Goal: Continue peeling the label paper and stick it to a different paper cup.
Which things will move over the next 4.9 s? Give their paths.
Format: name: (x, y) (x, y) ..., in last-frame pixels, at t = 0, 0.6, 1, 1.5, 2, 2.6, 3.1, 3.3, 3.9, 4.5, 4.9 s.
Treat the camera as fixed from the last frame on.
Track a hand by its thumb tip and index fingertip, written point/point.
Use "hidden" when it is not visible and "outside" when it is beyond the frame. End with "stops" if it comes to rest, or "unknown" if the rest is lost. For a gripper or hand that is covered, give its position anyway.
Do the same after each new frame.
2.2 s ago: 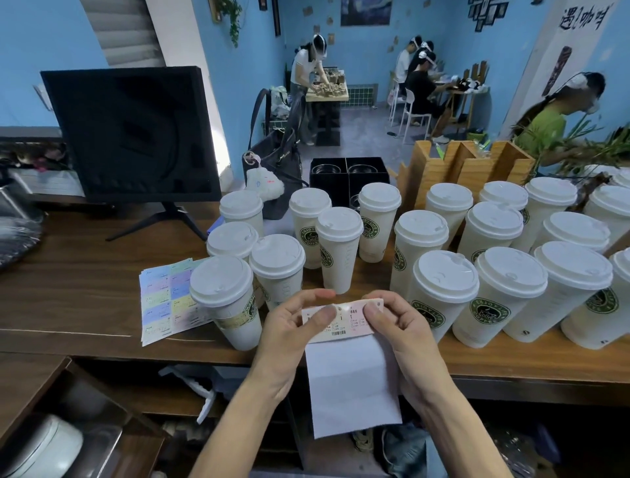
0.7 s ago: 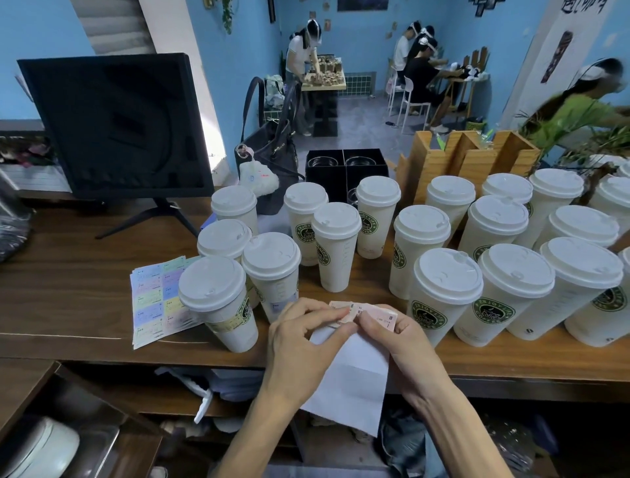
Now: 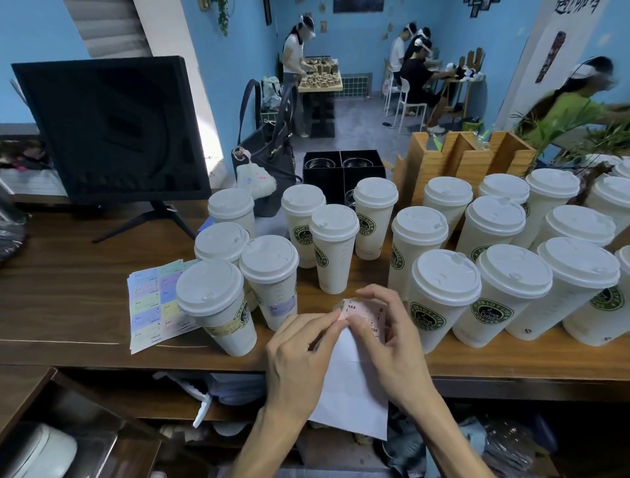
white label backing sheet: (349, 379) (344, 370) (343, 387) (345, 372) (348, 380) (336, 370) (337, 355) (339, 363) stops
beige label sticker: (344, 309) (328, 304) (330, 307) (329, 310) (326, 310) (303, 314) (311, 324) (321, 320) (335, 331) (326, 318) (320, 322)
pink label sticker: (367, 317) (358, 320) (361, 326) (360, 326) (371, 333) (343, 321) (345, 308) (344, 308) (343, 306) hidden hidden
left hand: (336, 319)/(337, 313) (327, 317)/(327, 314) (329, 321)/(331, 312) (328, 321)/(333, 322) (309, 312)/(311, 314) (292, 318)/(295, 319) (305, 324)/(306, 326) (315, 328)/(317, 325) (333, 322)/(335, 316) (314, 314)/(315, 310) (310, 318)/(311, 314)
right hand: (351, 315)/(355, 295) (350, 319)/(342, 302) (343, 325)/(341, 303) (345, 326)/(341, 308) (353, 340)/(360, 323) (340, 331)/(346, 313) (342, 319)/(340, 321) (340, 304)/(321, 320) (337, 320)/(335, 323) (327, 276)/(363, 243) (320, 279)/(344, 247)

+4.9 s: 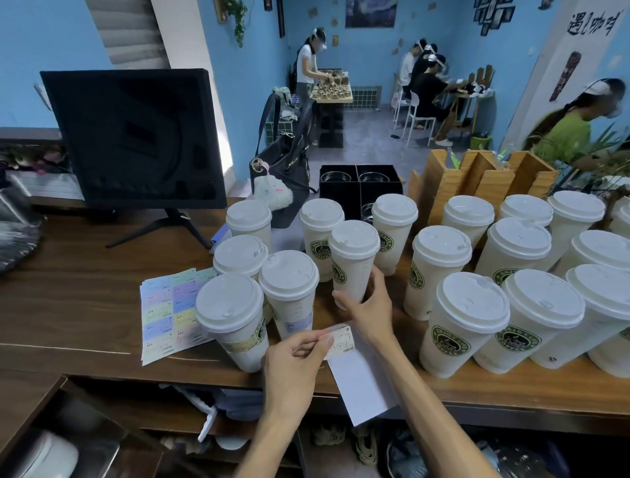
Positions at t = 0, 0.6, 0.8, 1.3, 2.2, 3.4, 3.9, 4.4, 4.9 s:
beige label sticker: (339, 342) (351, 331) (357, 329) (371, 322) (373, 324) (358, 331) (362, 344) (352, 346) (365, 334)
white lidded paper cup with green logo: (352, 264) (368, 278) (366, 290) (364, 301) (371, 308) (362, 337) (363, 341) (364, 341) (378, 313)
left hand: (328, 337)/(330, 333) (341, 323)/(340, 316) (346, 320)/(346, 312) (366, 319)/(364, 309) (376, 323)/(337, 271) (353, 323)/(332, 295) (355, 328)/(333, 297) (332, 324)/(335, 303) (350, 357)/(348, 319)
right hand: (336, 295)/(362, 264) (348, 315)/(378, 272) (350, 330)/(376, 282) (347, 339)/(376, 292) (354, 345)/(386, 294) (364, 325)/(382, 306) (373, 329)/(380, 316) (358, 342)/(384, 305) (368, 323)/(408, 283)

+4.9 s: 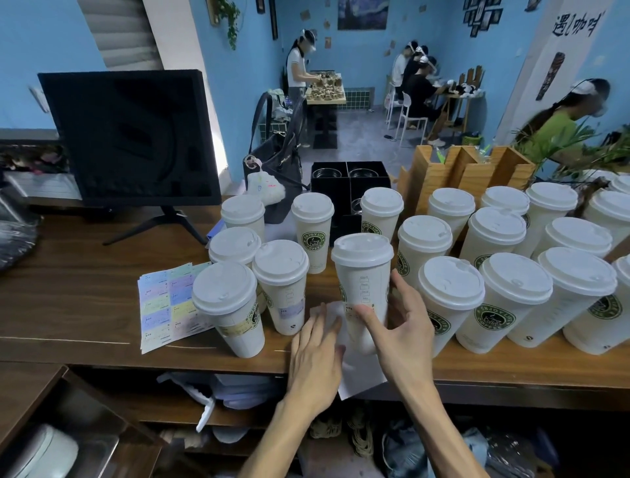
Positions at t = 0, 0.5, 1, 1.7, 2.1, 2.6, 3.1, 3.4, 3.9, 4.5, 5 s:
white label backing sheet: (354, 363) (358, 356) (359, 377) (305, 395) (291, 394) (286, 403) (259, 460) (252, 471) (273, 451) (279, 420) (278, 421)
beige label sticker: (352, 315) (354, 312) (350, 311) (332, 313) hidden hidden hidden hidden (290, 359) (302, 343) (302, 337)
pink label sticker: hidden hidden hidden (325, 374) (320, 353) (312, 357) (303, 360) (296, 366) (304, 378) (311, 365) (311, 365)
white lidded paper cup with green logo: (362, 292) (363, 286) (358, 285) (345, 289) (327, 298) (322, 312) (303, 323) (292, 326) (293, 324) (298, 310) (300, 305)
left hand: (340, 340)/(338, 305) (335, 340)/(346, 318) (331, 355)/(337, 345) (293, 370)/(307, 352) (291, 358)/(287, 340) (280, 361)/(276, 341) (273, 360)/(267, 334) (267, 370)/(258, 341) (278, 375)/(255, 334) (287, 364)/(265, 324) (288, 359)/(268, 318)
right hand: (355, 304)/(392, 268) (357, 301)/(393, 264) (353, 302)/(382, 266) (335, 309)/(363, 272) (321, 325)/(344, 284) (317, 347)/(338, 298) (305, 361)/(320, 308) (290, 370)/(309, 310) (282, 378)/(301, 321) (287, 363)/(308, 307) (288, 357)/(308, 302)

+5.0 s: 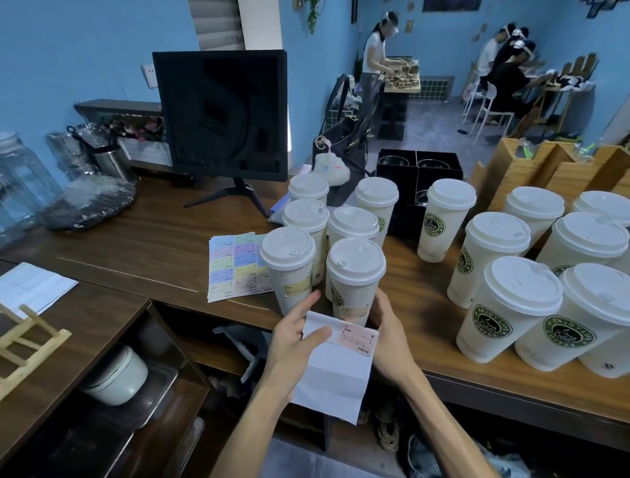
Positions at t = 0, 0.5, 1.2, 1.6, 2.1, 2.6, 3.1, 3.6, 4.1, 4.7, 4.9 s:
white label backing sheet: (335, 367) (353, 365) (398, 378) (399, 376) (401, 377) (411, 385) (414, 379) (430, 380) (416, 372) (427, 378) (423, 379)
pink label sticker: (357, 339) (375, 333) (414, 332) (414, 334) (414, 337) (423, 332) (423, 315) (424, 311) (428, 310) (426, 327) hidden
left hand: (336, 329)/(322, 289) (349, 324)/(333, 285) (386, 328)/(391, 314) (388, 333)/(391, 320) (391, 331)/(391, 320) (408, 323)/(407, 311) (412, 327)/(419, 323) (418, 323)/(432, 335) (415, 319)/(423, 334) (419, 323)/(423, 335) (416, 324)/(420, 337)
right hand: (336, 329)/(361, 282) (407, 304)/(398, 293) (423, 327)/(411, 327) (422, 327)/(410, 327) (420, 329)/(409, 329) (427, 327)/(442, 315) (415, 335)/(421, 316) (426, 330)/(421, 312) (436, 329)/(433, 330) (431, 333)/(426, 333) (433, 332)/(425, 335)

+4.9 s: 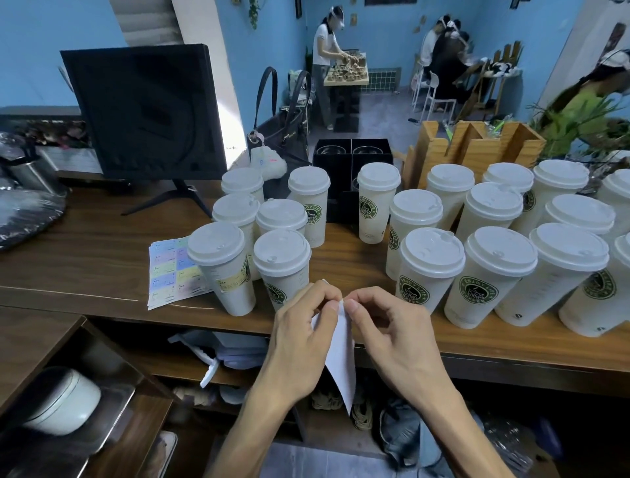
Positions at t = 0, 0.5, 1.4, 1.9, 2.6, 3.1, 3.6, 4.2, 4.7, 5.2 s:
white label backing sheet: (341, 349) (342, 351) (331, 339) (315, 339) (235, 327) (134, 266) (113, 179) (119, 259) (128, 260) (128, 260)
pink label sticker: hidden hidden (350, 293) (351, 284) (303, 268) (259, 246) (191, 221) (130, 251) (144, 285) (137, 272)
left hand: (333, 299)/(337, 311) (334, 299)/(340, 310) (307, 292)/(309, 308) (284, 294)/(287, 308) (212, 306)/(213, 300) (113, 252)/(100, 236) (96, 192)/(96, 181) (129, 279)/(132, 273) (139, 297)/(148, 292) (137, 276)/(138, 276)
right hand: (349, 304)/(341, 308) (350, 297)/(346, 307) (353, 287)/(355, 301) (367, 281)/(368, 297) (318, 264)/(319, 281) (276, 242)/(273, 258) (203, 213)/(203, 226) (128, 248)/(135, 258) (148, 282)/(154, 287) (135, 278)/(135, 283)

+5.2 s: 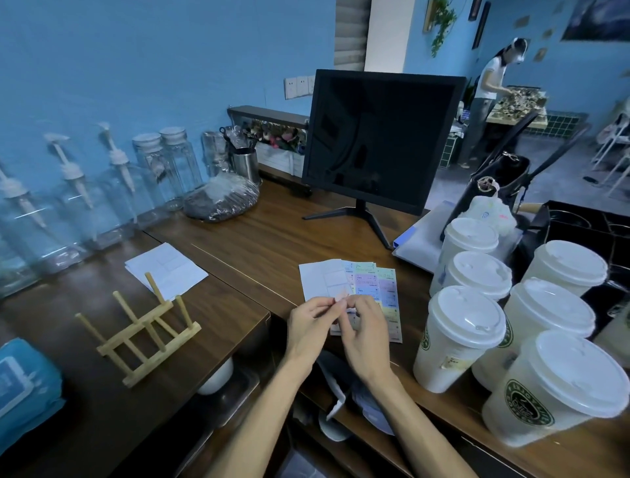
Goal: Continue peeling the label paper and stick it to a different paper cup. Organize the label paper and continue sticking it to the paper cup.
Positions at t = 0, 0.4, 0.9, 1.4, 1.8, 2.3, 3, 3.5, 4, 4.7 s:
pink label sticker: (343, 299) (336, 274) (583, 252) outside outside outside outside outside outside outside
white lidded paper cup with green logo: (565, 272) (565, 272) (565, 272) (565, 272) (565, 272) (563, 285) outside outside outside outside
left hand: (343, 304)/(340, 302) (324, 280)/(330, 279) (549, 252)/(568, 241) outside outside (574, 296)/(593, 254) outside outside outside outside
right hand: (340, 305)/(338, 309) (344, 290)/(354, 274) (581, 251)/(586, 250) outside outside outside outside outside outside outside

